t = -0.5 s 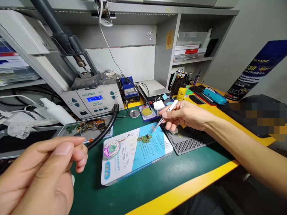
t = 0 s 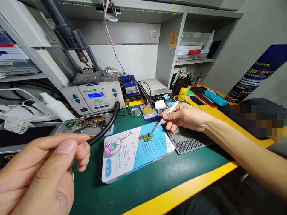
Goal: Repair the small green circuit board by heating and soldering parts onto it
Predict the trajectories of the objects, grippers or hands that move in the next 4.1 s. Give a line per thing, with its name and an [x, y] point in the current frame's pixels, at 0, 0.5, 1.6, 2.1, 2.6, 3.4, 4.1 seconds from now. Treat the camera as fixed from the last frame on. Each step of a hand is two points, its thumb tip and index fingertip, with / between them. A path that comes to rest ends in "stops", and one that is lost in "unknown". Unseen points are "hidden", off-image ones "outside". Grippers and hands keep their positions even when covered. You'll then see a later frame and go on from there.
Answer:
right hand: [159, 118]/[163, 122] [159, 120]/[161, 124] [161, 114]/[160, 117] [162, 106]/[159, 113] [167, 98]/[166, 112] [169, 101]/[171, 105] [171, 100]/[170, 105]

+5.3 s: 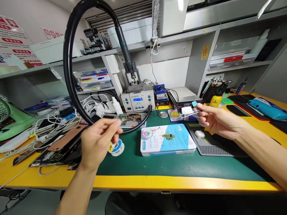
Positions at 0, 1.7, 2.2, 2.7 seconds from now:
metal tweezers: [187, 115] [196, 117] stops
left hand: [120, 122]/[118, 124] [109, 164]/[108, 158] [103, 163]/[102, 160] unknown
right hand: [197, 107]/[198, 108] [190, 115]/[190, 118] [189, 116]/[190, 120] [188, 116]/[189, 121]

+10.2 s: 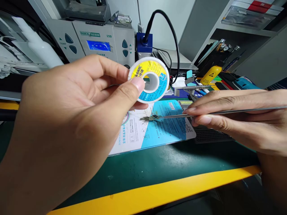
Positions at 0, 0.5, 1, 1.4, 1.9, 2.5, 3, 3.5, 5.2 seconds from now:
metal tweezers: [224, 112] [226, 111] [225, 112] [223, 113] [219, 115] [218, 112] [215, 133] [175, 140] hidden
solder wire spool with yellow and blue label: hidden hidden [143, 65] [142, 67] [144, 66] [144, 64] hidden hidden [128, 46]
small green circuit board: [151, 118] [149, 114] [150, 112] [149, 112] [151, 112] [150, 112] [147, 112] [147, 112] hidden
right hand: [194, 122]/[193, 119] [194, 123]/[191, 117] [198, 123]/[193, 122] [195, 120]/[192, 124] [193, 123]/[187, 124] [190, 121]/[186, 118] [189, 137]/[177, 132] [201, 161]/[169, 154] unknown

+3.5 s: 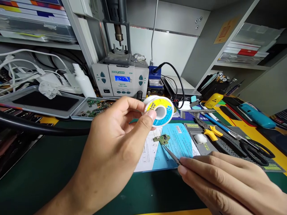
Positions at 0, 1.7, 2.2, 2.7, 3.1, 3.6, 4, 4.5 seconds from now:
metal tweezers: [184, 165] hidden [201, 169] [230, 198] [228, 201] [251, 161] [234, 132] [229, 131]
solder wire spool with yellow and blue label: [159, 111] [155, 105] [137, 111] [97, 151] [89, 168] hidden hidden hidden
small green circuit board: [162, 139] hidden [173, 138] [184, 151] [179, 153] [188, 156] [183, 143] [189, 145]
left hand: [167, 112]/[149, 113] [154, 101]/[144, 107] [138, 103]/[126, 106] [95, 143]/[91, 147] [115, 152]/[115, 148] [148, 141]/[145, 141] [174, 149]/[158, 147] [170, 139]/[159, 139]

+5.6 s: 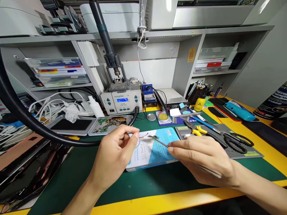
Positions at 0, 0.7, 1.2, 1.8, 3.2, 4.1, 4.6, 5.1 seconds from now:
metal tweezers: [184, 155] [183, 158] [181, 143] [181, 142] [186, 136] [181, 143] [184, 141] [180, 137]
small green circuit board: [153, 137] [153, 143] [151, 147] [152, 147] [157, 145] [158, 147] [160, 148] [160, 146]
left hand: [141, 135]/[138, 135] [140, 134]/[136, 134] [139, 134]/[136, 134] [140, 134]/[136, 134] [138, 132]/[135, 132] [136, 131]/[134, 130] [133, 127]/[129, 125] [142, 138]/[139, 138]
right hand: [180, 153]/[169, 153] [174, 159]/[167, 156] [170, 144]/[167, 146] [171, 142]/[170, 148] [175, 134]/[177, 143] [173, 146]/[169, 147] [175, 142]/[174, 150] [171, 136]/[178, 153]

